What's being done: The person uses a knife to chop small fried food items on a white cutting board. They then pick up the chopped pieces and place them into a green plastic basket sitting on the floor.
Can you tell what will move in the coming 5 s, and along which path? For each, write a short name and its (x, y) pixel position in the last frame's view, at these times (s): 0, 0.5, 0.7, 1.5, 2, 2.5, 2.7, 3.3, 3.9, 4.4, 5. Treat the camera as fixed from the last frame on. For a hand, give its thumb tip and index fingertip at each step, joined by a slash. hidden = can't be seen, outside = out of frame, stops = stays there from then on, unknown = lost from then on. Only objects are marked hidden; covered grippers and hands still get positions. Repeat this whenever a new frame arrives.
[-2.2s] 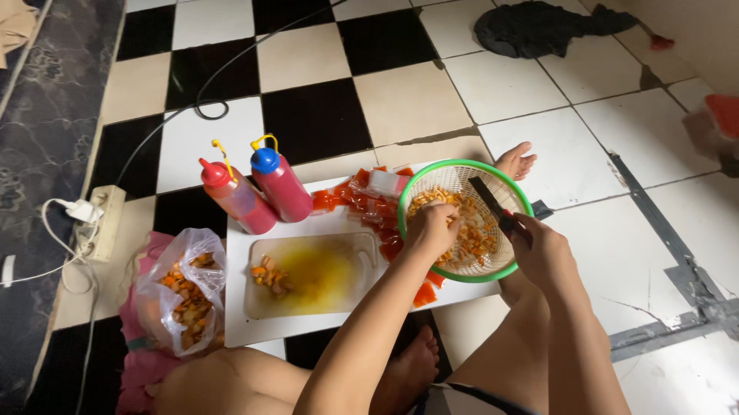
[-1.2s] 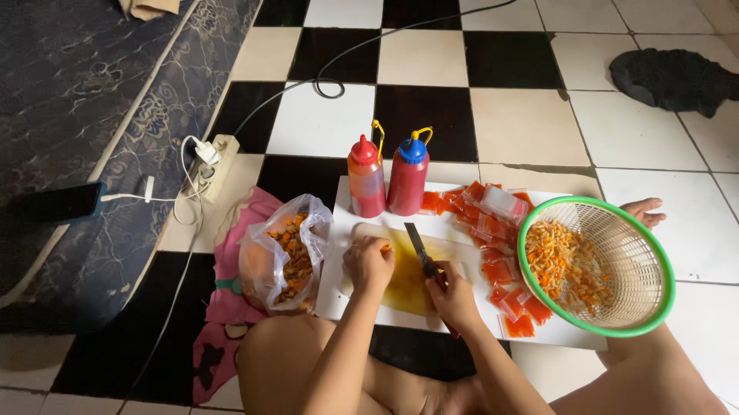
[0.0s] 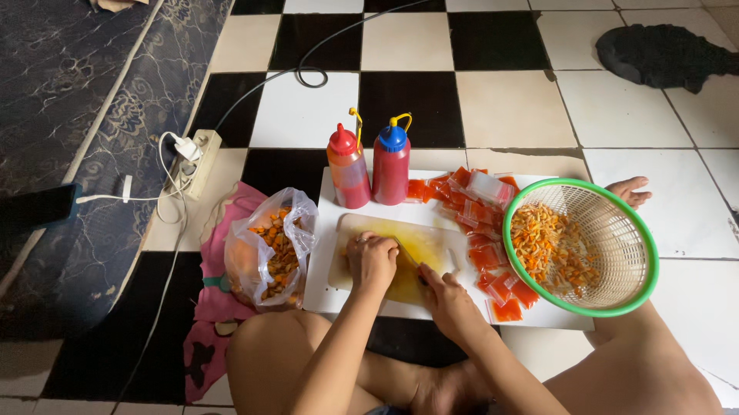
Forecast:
knife with dark blade and red handle: (418, 270) (417, 266) (411, 264) (415, 267) (413, 269) (413, 267) (408, 261) (418, 263) (404, 259) (411, 262) (406, 266)
right hand: (423, 289)/(421, 265) (427, 286)/(419, 259) (416, 291)/(416, 260) (425, 286)/(416, 259) (424, 300)/(419, 267) (429, 292)/(416, 261) (420, 286)/(406, 252) (435, 289)/(419, 263) (417, 284)/(404, 252) (428, 290)/(412, 259) (407, 291)/(409, 260)

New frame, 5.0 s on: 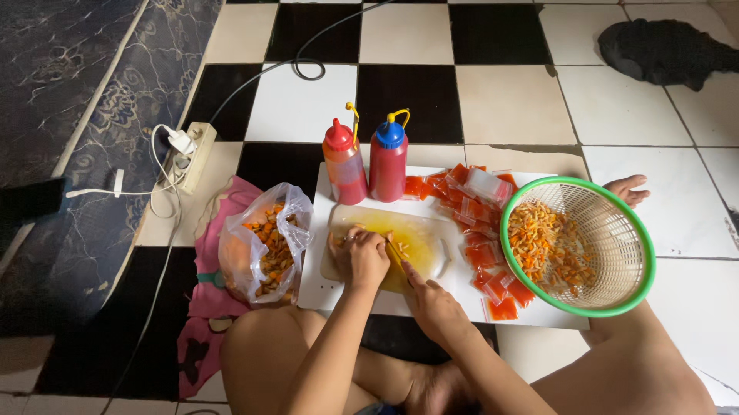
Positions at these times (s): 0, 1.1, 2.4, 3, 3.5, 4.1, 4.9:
right hand: (404, 291)/(407, 260) (422, 297)/(407, 269) (412, 286)/(399, 259) (420, 302)/(406, 270) (400, 285)/(397, 255) (412, 299)/(399, 266) (422, 307)/(407, 277)

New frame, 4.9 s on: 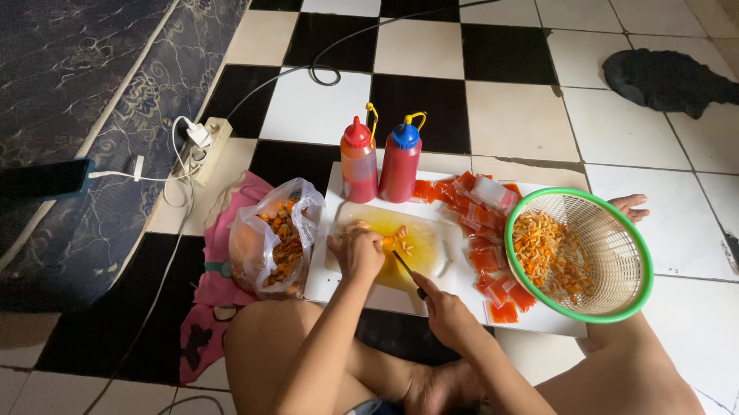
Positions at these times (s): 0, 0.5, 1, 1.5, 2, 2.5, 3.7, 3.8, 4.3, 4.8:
knife with dark blade and red handle: (412, 274) (405, 266) (413, 263) (416, 266) (416, 265) (406, 261) (403, 269) (410, 276) (400, 262) (404, 269)
small orange food piece: hidden (359, 228) (364, 231) (389, 241) stops
left hand: (375, 246)/(383, 246) (352, 228)/(359, 219) (357, 234)/(363, 236) (384, 246)/(389, 246) (378, 246)/(388, 248) (380, 244)/(387, 245) (381, 244)/(383, 244) (378, 244)/(382, 241) (379, 242)/(382, 245) (375, 244)/(378, 240)
right hand: (428, 302)/(414, 273) (421, 286)/(409, 263) (427, 284)/(416, 257) (427, 286)/(418, 259) (429, 288)/(417, 257) (413, 283)/(407, 254) (417, 292)/(406, 265) (425, 304)/(415, 274) (411, 280)/(402, 259) (418, 296)/(408, 267)

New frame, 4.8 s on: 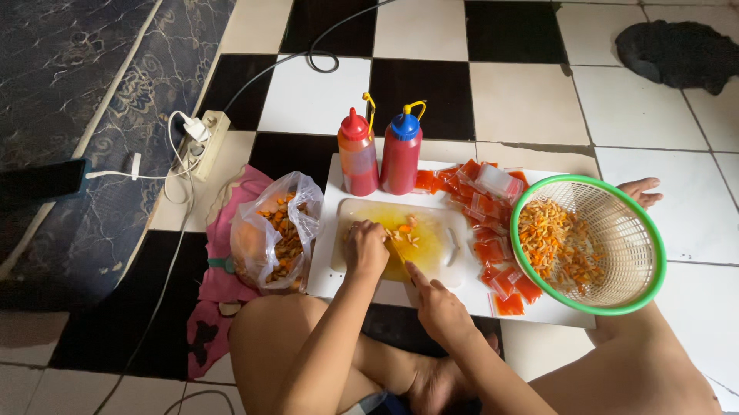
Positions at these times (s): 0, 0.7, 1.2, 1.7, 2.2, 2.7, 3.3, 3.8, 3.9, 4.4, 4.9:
small orange food piece: hidden hidden hidden hidden hidden hidden hidden (351, 233) (362, 241) (372, 233) (387, 235)
left hand: (378, 239)/(381, 235) (374, 240)/(379, 241) (377, 243)/(378, 234) (374, 237)/(379, 235) (373, 235)/(375, 233) (372, 236)/(373, 231) (370, 238)/(371, 229) (355, 240)/(355, 232) (362, 245)/(362, 239) (373, 238)/(370, 233) (391, 242)/(390, 231)
right hand: (422, 292)/(411, 263) (404, 281)/(402, 251) (429, 298)/(416, 268) (412, 276)/(402, 250) (422, 290)/(410, 265) (412, 275)/(400, 251) (424, 296)/(412, 265) (407, 276)/(396, 254) (417, 275)/(404, 253) (422, 278)/(413, 251) (423, 279)/(415, 251)

